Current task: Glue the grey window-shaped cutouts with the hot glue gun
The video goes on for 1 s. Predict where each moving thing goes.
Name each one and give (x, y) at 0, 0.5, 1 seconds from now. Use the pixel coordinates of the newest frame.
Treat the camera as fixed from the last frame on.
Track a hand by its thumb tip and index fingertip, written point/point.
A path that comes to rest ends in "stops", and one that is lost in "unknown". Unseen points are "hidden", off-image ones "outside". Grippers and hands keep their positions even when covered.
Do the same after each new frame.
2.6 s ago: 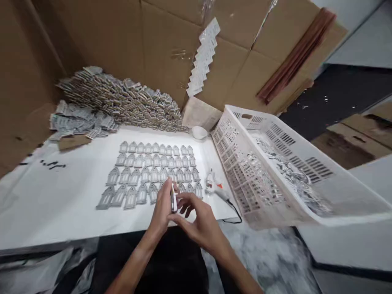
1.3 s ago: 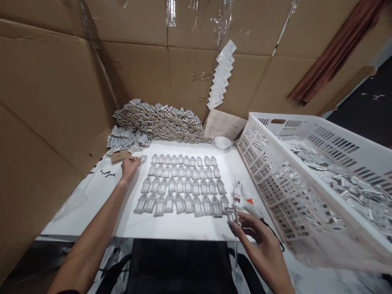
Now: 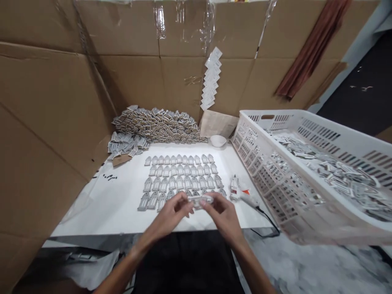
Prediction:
grey window-shaped cutout: (206, 199) (221, 161) (215, 155)
grey window-shaped cutout: (194, 202) (143, 159) (141, 156)
left hand: (190, 197)/(186, 202) (146, 156)/(143, 154) (149, 151)/(146, 151)
right hand: (202, 197)/(203, 196) (216, 152)/(219, 151) (207, 150)/(209, 148)

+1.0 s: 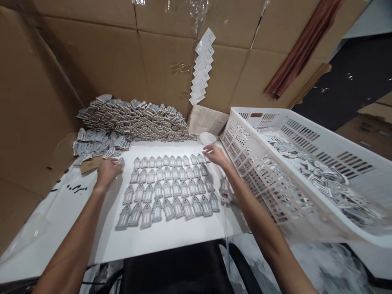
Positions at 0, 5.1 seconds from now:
right hand: (198, 152)/(199, 150) (343, 137)/(339, 127)

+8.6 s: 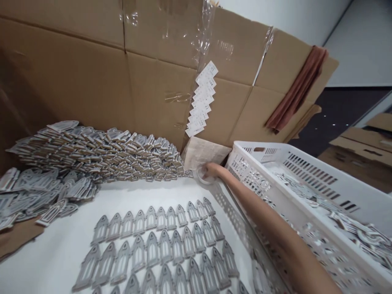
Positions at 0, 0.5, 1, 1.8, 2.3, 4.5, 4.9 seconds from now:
stack of translucent white film pieces: hidden hidden (155, 266) outside outside outside outside

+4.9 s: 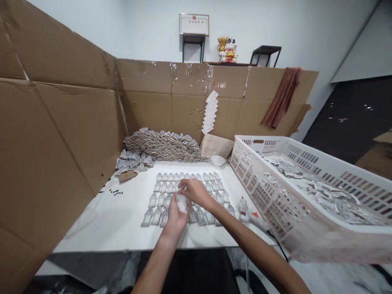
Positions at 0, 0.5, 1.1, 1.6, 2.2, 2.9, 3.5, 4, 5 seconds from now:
stack of translucent white film pieces: (182, 203) (185, 222) (186, 233) (209, 224) (237, 224) (233, 221) (227, 225) (230, 228) (224, 228)
left hand: (176, 188)/(180, 188) (181, 205)/(184, 206) (189, 215)/(189, 218) (218, 217)/(219, 224) (244, 216)/(244, 220) (240, 213)/(242, 220) (235, 219)/(235, 224) (237, 219)/(236, 222) (233, 222)/(228, 222)
right hand: (177, 191)/(179, 189) (185, 206)/(180, 207) (193, 219)/(193, 220) (238, 207)/(239, 205) (239, 206)/(234, 206) (237, 209)/(235, 206) (237, 204)/(229, 202) (231, 212)/(227, 212) (226, 221)/(224, 221)

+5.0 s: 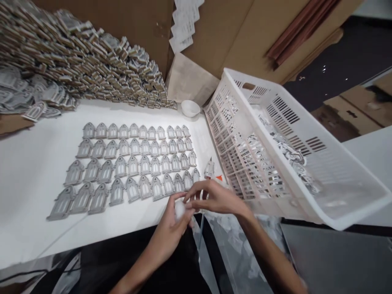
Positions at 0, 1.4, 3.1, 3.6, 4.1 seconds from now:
stack of translucent white film pieces: (180, 209) hidden hidden hidden (146, 231)
right hand: (184, 209)/(181, 203) (195, 181)/(187, 180) (177, 206)/(168, 201) (175, 199)/(173, 200) (174, 228)/(159, 217)

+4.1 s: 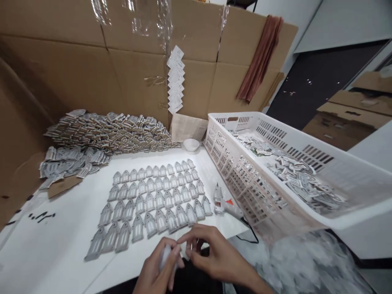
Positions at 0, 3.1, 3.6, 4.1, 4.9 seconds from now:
stack of translucent white film pieces: (166, 256) hidden hidden (166, 242) (169, 251)
right hand: (191, 255)/(176, 242) (183, 229)/(175, 220) (178, 221)/(177, 221) (186, 205)/(181, 204) (177, 215)/(168, 217)

